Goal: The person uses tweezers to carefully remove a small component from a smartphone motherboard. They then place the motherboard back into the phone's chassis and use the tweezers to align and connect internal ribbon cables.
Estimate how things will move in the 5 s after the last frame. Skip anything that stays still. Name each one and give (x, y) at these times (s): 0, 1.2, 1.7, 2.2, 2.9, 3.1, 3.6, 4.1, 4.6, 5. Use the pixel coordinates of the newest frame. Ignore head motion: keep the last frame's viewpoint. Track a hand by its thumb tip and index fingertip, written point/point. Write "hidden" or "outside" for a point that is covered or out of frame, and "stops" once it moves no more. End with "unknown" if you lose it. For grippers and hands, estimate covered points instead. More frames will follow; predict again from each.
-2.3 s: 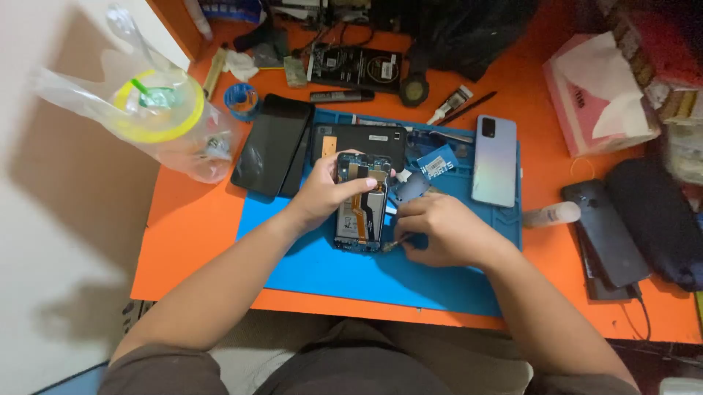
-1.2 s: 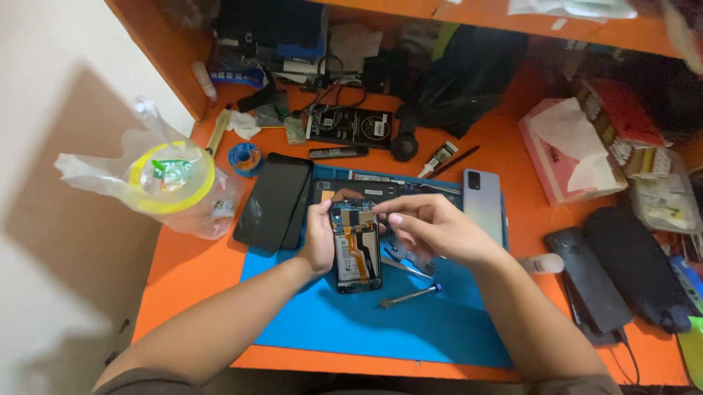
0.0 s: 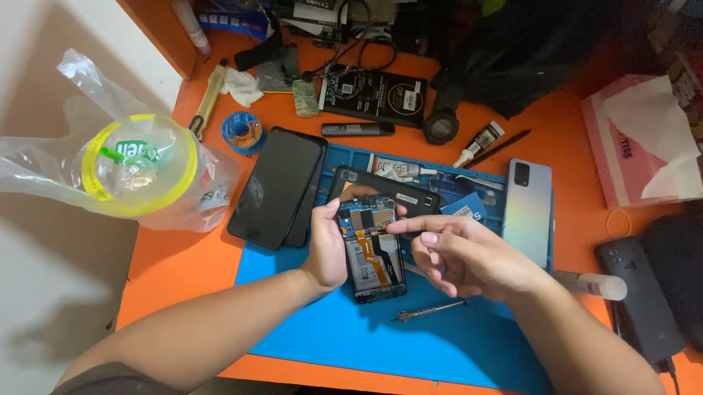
blue phone motherboard: (367, 215) (371, 217) (372, 219) (375, 223) (379, 228) (376, 227) (368, 221) (368, 219) stops
left hand: (341, 188)/(386, 196) (383, 216)/(398, 205) (373, 212)/(393, 206) (356, 207)/(392, 208) (352, 212)/(394, 211) (340, 210)/(392, 213) (378, 220)/(378, 208) (378, 216)/(379, 205) (382, 215)/(383, 205) (383, 212)/(385, 204)
right hand: (426, 232)/(388, 227) (418, 250)/(382, 234) (416, 260)/(376, 233) (412, 270)/(376, 252) (406, 292)/(353, 269) (416, 270)/(381, 230) (418, 241)/(394, 224) (427, 229)/(392, 219) (434, 222)/(401, 220) (419, 254)/(395, 230)

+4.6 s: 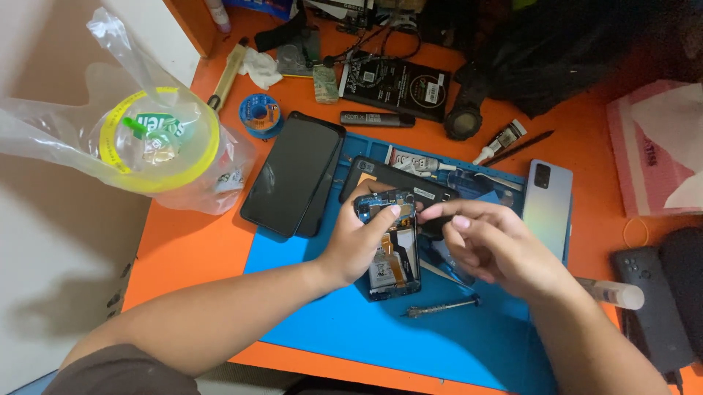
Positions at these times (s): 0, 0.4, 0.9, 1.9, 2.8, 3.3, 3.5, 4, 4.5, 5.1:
opened phone chassis with battery: (390, 246) (388, 244) (391, 247) (391, 251) (391, 251) (392, 254) (392, 255) (392, 256) (392, 252) (368, 241)
blue phone motherboard: (386, 210) (383, 207) (388, 210) (391, 216) (390, 213) (397, 220) (396, 220) (416, 222) (469, 169) (455, 186)
left hand: (401, 208)/(402, 198) (404, 205)/(406, 197) (403, 218)/(404, 206) (403, 213)/(405, 206) (402, 219)/(404, 209) (388, 212)/(417, 215) (383, 201)/(423, 211) (362, 194)/(409, 209) (382, 198)/(421, 216) (380, 180)/(376, 184)
right hand: (457, 219)/(421, 215) (440, 250)/(413, 224) (438, 245)/(415, 221) (429, 244)/(420, 236) (426, 253)/(418, 214) (419, 233)/(419, 204) (415, 228)/(415, 203) (417, 235)/(420, 238) (476, 189)/(501, 170) (479, 199)/(485, 190)

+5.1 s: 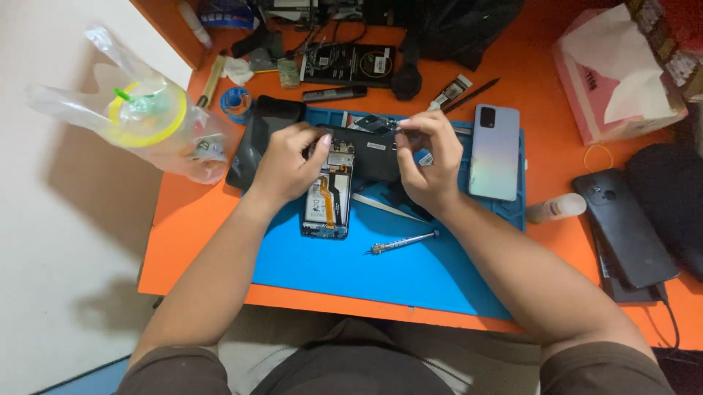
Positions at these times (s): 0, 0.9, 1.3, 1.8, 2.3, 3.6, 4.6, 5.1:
blue phone motherboard: (380, 125) (371, 130) (377, 132) (380, 135) (384, 142) (375, 156) (373, 153) (363, 143)
left hand: (328, 135)/(330, 143) (340, 144)/(342, 133) (370, 150)/(370, 105) (381, 156)/(377, 112) (374, 163)/(376, 121) (365, 154)/(369, 145) (370, 154)/(371, 145) (359, 137)/(359, 132)
right hand: (403, 134)/(402, 123) (388, 140)/(385, 133) (408, 134)/(409, 120) (401, 140)/(404, 128) (406, 144)/(409, 132) (391, 163)/(401, 135) (391, 156)/(397, 140) (380, 208)/(394, 218)

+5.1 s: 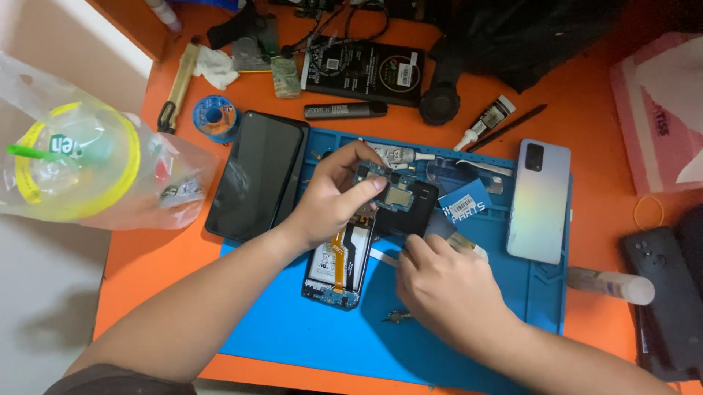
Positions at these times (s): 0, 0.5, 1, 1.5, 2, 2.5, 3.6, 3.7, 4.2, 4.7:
blue phone motherboard: (387, 189) (390, 187) (397, 192) (403, 195) stops
long metal tweezers: (402, 263) (442, 244) (469, 211) (472, 208) (473, 207) (469, 203) (476, 206) (476, 207) (479, 208) (489, 217)
left hand: (383, 180)/(382, 172) (385, 180)/(386, 170) (394, 190)/(398, 175) (397, 194)/(398, 185) (398, 192)/(397, 184) (397, 192)/(398, 184) (398, 196)/(399, 188) (399, 197)/(400, 188) (400, 197)/(402, 191) (396, 193)/(397, 185)
right hand: (401, 261)/(418, 274) (423, 256)/(440, 229) (440, 205)/(451, 201) (445, 203)/(455, 198) (444, 204)/(456, 199) (445, 202)/(456, 195) (446, 202)/(461, 195) (445, 202)/(460, 195) (448, 203)/(457, 195) (456, 208)/(467, 203)

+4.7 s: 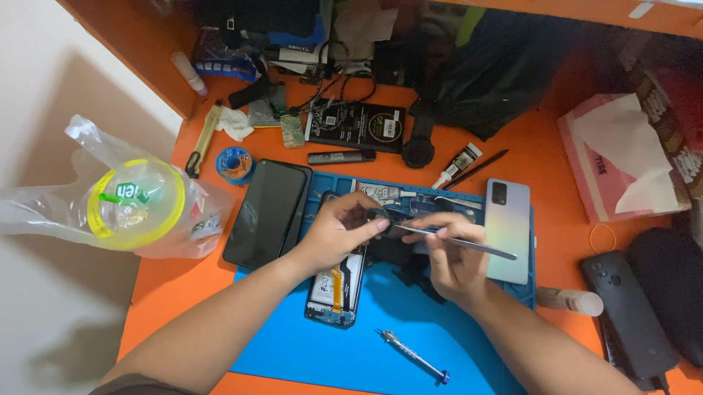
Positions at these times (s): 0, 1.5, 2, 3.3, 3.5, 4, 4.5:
blue phone motherboard: (392, 223) (382, 214) stops
left hand: (384, 223)/(384, 217) (376, 209)/(376, 207) stops

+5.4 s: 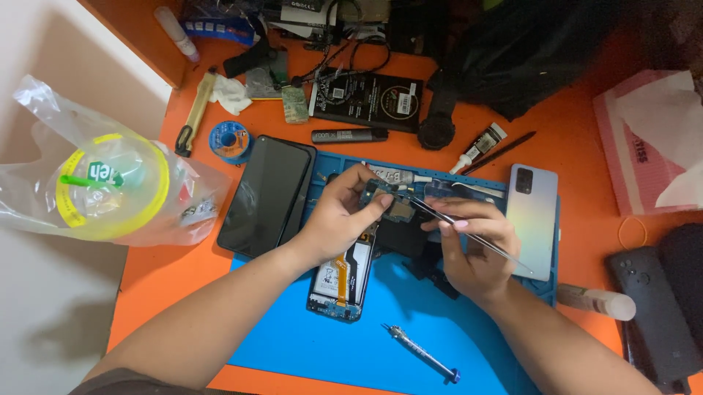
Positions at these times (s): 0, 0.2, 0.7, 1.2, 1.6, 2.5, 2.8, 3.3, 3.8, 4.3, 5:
blue phone motherboard: (393, 201) (393, 201) (394, 201) (394, 202) (394, 202) (394, 201) (393, 202) (394, 202) (392, 229) (394, 309) (394, 305)
long metal tweezers: (469, 233) (467, 233) (468, 232) (467, 230) (470, 232) (465, 231) (465, 232) (469, 234) (478, 260) (505, 347) (504, 343)
left hand: (386, 195)/(383, 194) (386, 196)/(383, 193) (387, 198)/(385, 195) (388, 198)/(385, 196) (388, 198)/(385, 196) (387, 199)/(386, 197) (388, 200)/(385, 197) (388, 199)/(385, 197) (395, 225)/(388, 213) (399, 307)/(394, 288) (399, 302)/(395, 286)
right hand: (441, 222)/(453, 225) (439, 221)/(450, 226) (442, 224)/(454, 225) (443, 217)/(451, 223) (443, 218)/(451, 224) (443, 220)/(451, 226) (442, 220)/(451, 225) (444, 222)/(456, 225) (444, 247)/(462, 251) (469, 343)/(503, 343) (473, 335)/(504, 342)

